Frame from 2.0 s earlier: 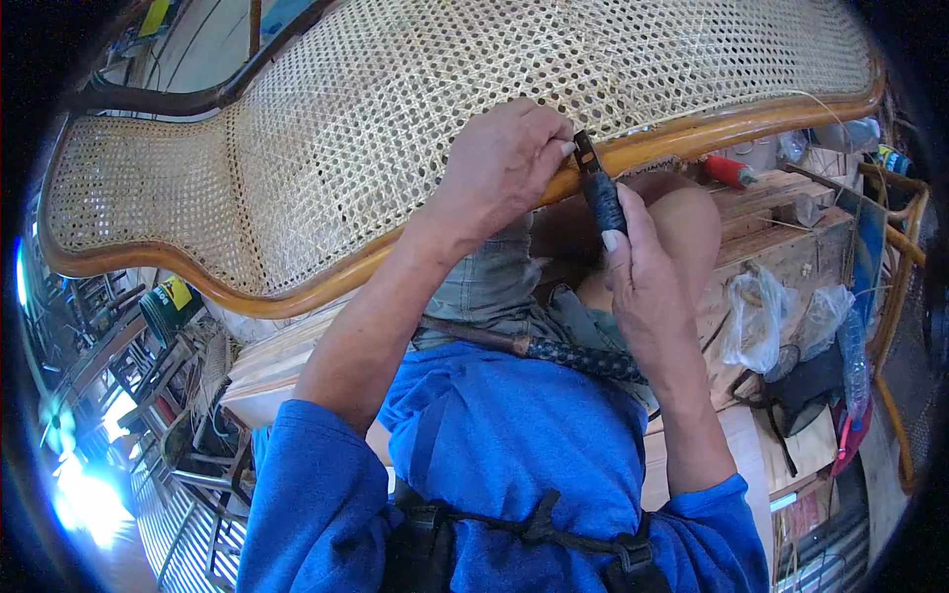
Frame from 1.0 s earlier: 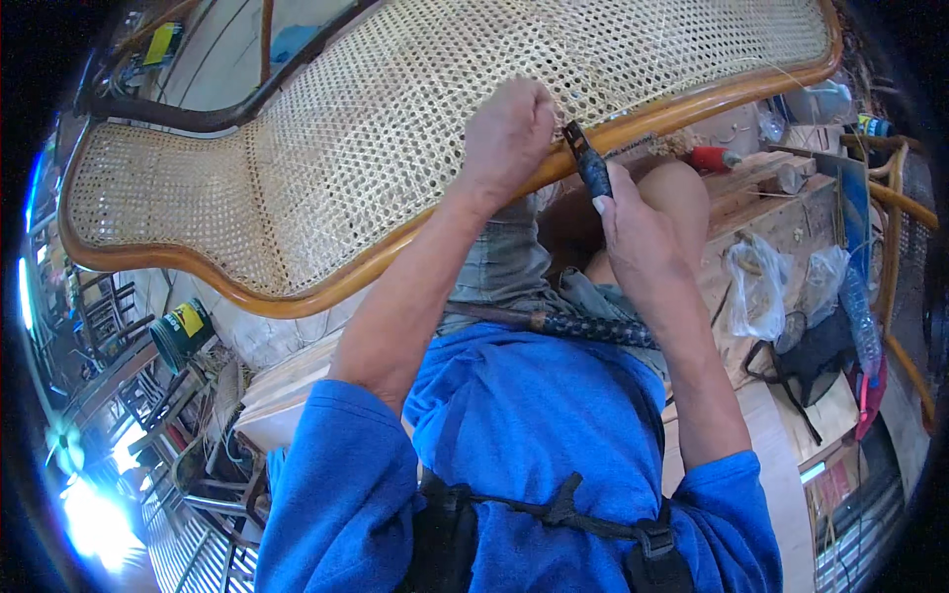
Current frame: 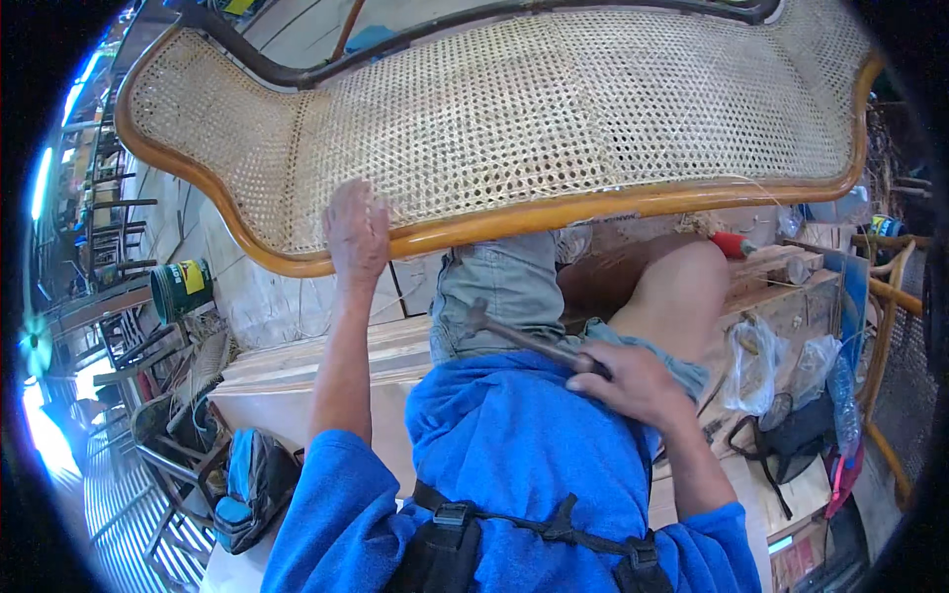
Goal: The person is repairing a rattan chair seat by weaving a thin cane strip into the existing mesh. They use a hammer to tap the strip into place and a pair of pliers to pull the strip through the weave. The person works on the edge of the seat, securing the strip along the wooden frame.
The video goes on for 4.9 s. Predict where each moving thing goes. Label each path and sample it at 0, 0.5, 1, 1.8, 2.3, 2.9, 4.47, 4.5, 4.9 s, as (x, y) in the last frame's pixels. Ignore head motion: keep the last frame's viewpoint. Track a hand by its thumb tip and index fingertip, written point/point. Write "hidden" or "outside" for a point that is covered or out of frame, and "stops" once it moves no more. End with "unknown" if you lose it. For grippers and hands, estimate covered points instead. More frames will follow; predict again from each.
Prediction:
hammer with black wrapped handle: (581, 362) (660, 291) (635, 278) (626, 280) (613, 284) (612, 282) (587, 287) stops
right hand: (576, 384)/(591, 365) (654, 309)/(665, 290) (626, 292)/(640, 294) (616, 289)/(634, 300) (610, 287)/(626, 294) (598, 287)/(619, 298) (582, 290)/(605, 299) stops

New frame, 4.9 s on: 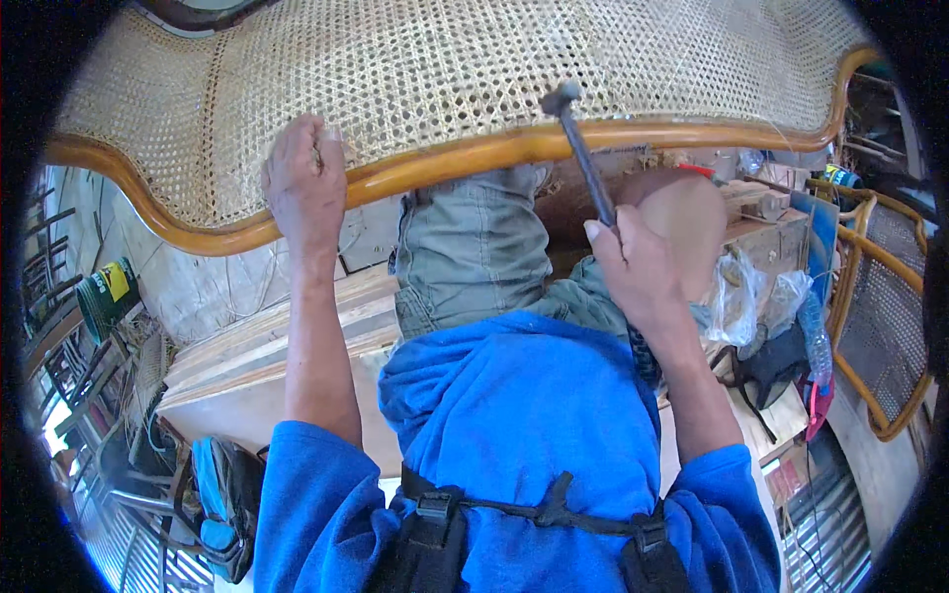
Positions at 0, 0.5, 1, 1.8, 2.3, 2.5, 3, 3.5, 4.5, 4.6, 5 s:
hammer with black wrapped handle: (608, 222) (597, 226) (608, 216) (595, 227) (602, 220) (588, 225) (585, 226) (588, 221) (552, 314) stops
left hand: (329, 135)/(319, 122) (327, 139)/(317, 122) (330, 138)/(320, 121) (329, 139)/(317, 124) (326, 136)/(319, 121) (328, 138)/(319, 122) (328, 136)/(317, 122) (329, 137)/(317, 123) (509, 187)/(526, 185) (481, 146)/(505, 150) (471, 124)/(486, 126)
right hand: (592, 229)/(613, 242) (583, 232)/(608, 241) (590, 228)/(612, 240) (585, 231)/(607, 242) (581, 231)/(603, 241) (574, 231)/(599, 241) (575, 233)/(599, 242) (568, 232)/(593, 241) (739, 329)/(737, 323) (731, 329)/(729, 324) (698, 318)/(705, 319)

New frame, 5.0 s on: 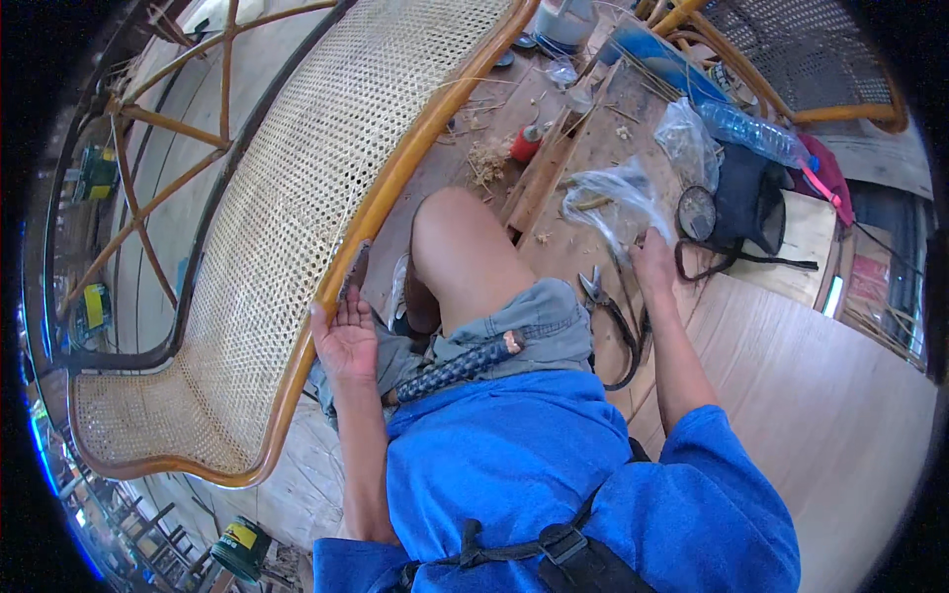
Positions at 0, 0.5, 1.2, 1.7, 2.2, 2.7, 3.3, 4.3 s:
thin cane strip: (449, 83) (449, 83) (449, 83) (449, 83) (449, 83) (449, 83) (449, 83) (460, 119)
bunch of small wooden pegs: hidden (665, 241) (425, 290) (405, 304) (411, 312) hidden hidden hidden
left hand: (314, 304)/(331, 292) (349, 312)/(374, 299) (389, 249)/(430, 236) (355, 265)/(422, 235) (361, 266)/(434, 244) (396, 279)/(415, 293) (391, 288)/(399, 303) (380, 212)/(380, 210)
right hand: (634, 247)/(644, 240) (656, 235)/(657, 229) (427, 277)/(425, 271) (409, 289)/(388, 277) (417, 300)/(402, 293) (414, 285)/(407, 277) (410, 292)/(404, 286) (358, 255)/(363, 250)

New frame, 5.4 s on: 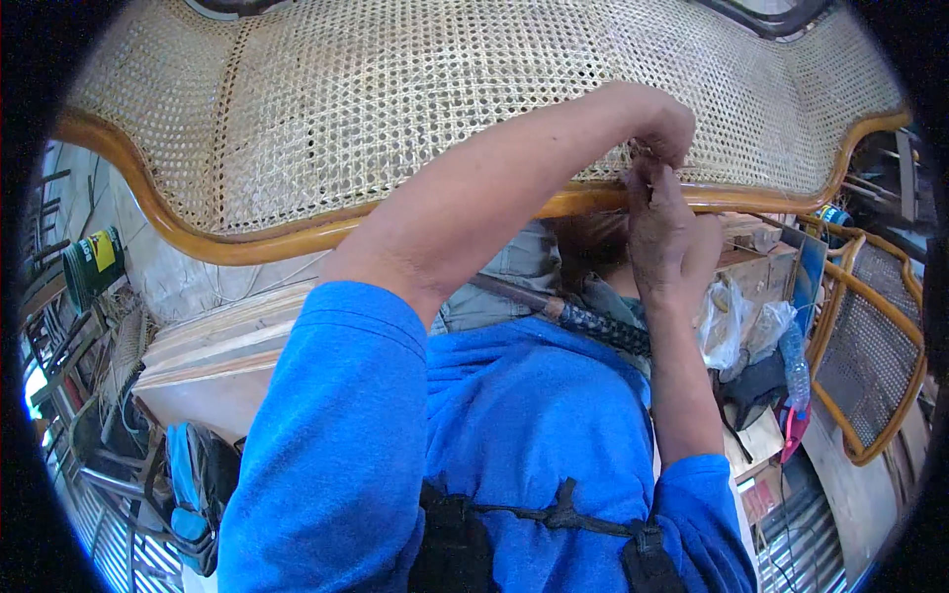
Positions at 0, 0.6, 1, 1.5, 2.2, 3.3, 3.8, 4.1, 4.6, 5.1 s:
hammer with black wrapped handle: (558, 310) (558, 310) (558, 310) (558, 310) (632, 337) (673, 286) (649, 286) (550, 332) stops
thin cane strip: (719, 187) (728, 220) (728, 223) (734, 213) (729, 190) (737, 176) (735, 172) (744, 186) stops
left hand: (659, 165)/(655, 159) (679, 187)/(670, 188) (675, 185)/(667, 185) (671, 173)/(663, 173) (650, 177)/(651, 170) (652, 179)/(651, 172) (654, 179)/(650, 170) (677, 81)/(672, 120) (588, 146)/(683, 207) (592, 161)/(676, 226)
right hand: (636, 178)/(638, 165) (650, 182)/(648, 170) (656, 177)/(643, 169) (635, 180)/(633, 167) (635, 361)/(640, 333) (678, 290)/(666, 310) (653, 291)/(649, 303) (569, 339)/(578, 320) (702, 261)/(704, 246) (658, 262)/(656, 249)

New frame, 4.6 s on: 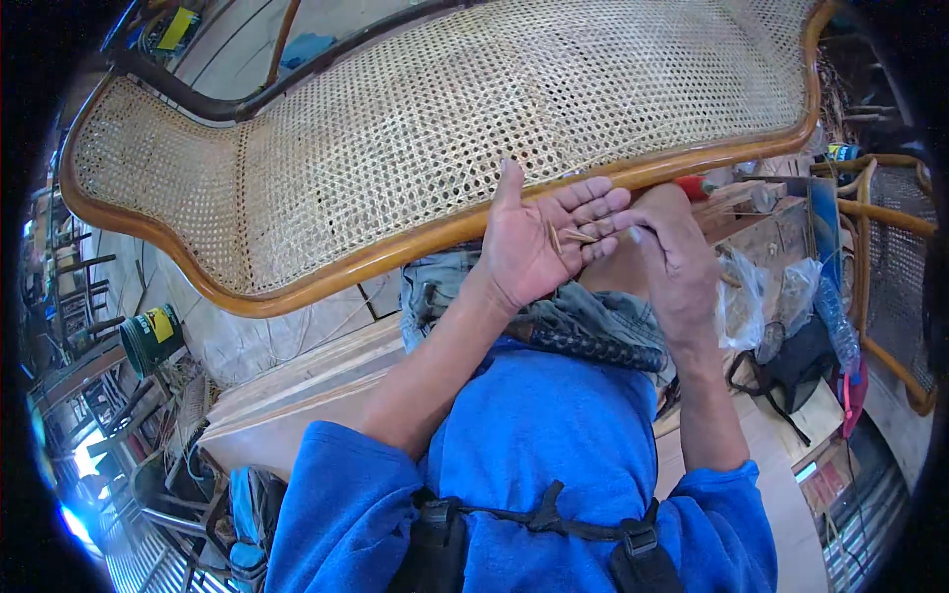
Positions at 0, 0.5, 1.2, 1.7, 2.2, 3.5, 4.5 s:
thin cane strip: (704, 141) (704, 141) (704, 141) (689, 146) (687, 142) (715, 172) (716, 184)
left hand: (506, 162)/(611, 184) (520, 174)/(615, 205) (578, 211)/(597, 241) (588, 218)/(600, 250) (584, 221)/(587, 249) (595, 219)/(596, 244) (592, 220)/(596, 239)
right hand: (642, 229)/(637, 213) (613, 246)/(606, 234) (598, 175)/(599, 165) (580, 170)/(582, 163) (576, 171)/(576, 163) (590, 171)/(581, 161) (590, 179)/(580, 173)

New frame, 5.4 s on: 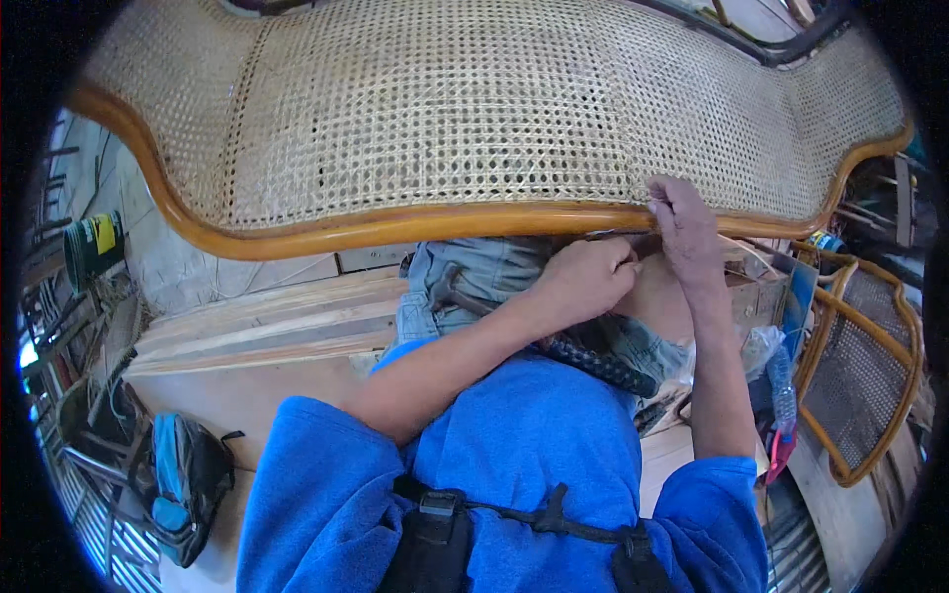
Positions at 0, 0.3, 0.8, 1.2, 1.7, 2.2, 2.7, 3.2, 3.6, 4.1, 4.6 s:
hammer with black wrapped handle: (546, 342) (546, 342) (546, 342) (546, 342) (546, 342) (546, 342) (548, 346) (656, 348) (664, 317) (661, 310) (658, 311)
thin cane strip: (738, 245) (744, 263) (756, 236) (730, 255) (721, 263) (743, 225) (750, 225) (745, 236) stops
left hand: (636, 265)/(622, 266) (621, 213)/(617, 203) (610, 208)/(614, 202) (593, 215)/(599, 209) (587, 216)/(592, 210) (598, 214)/(597, 205) (605, 208)/(598, 195) (606, 136)/(603, 140) (607, 141)/(606, 144) (609, 145)/(604, 146) (575, 146)/(578, 152)
right hand: (653, 202)/(651, 186) (655, 218)/(656, 209) (649, 216)/(650, 209) (632, 255)/(633, 244) (632, 260)/(632, 247) (719, 236)/(736, 217) (559, 370)/(562, 344) (648, 391)/(649, 365) (654, 342)/(660, 331) (646, 328)/(651, 322) (645, 324)/(652, 320)

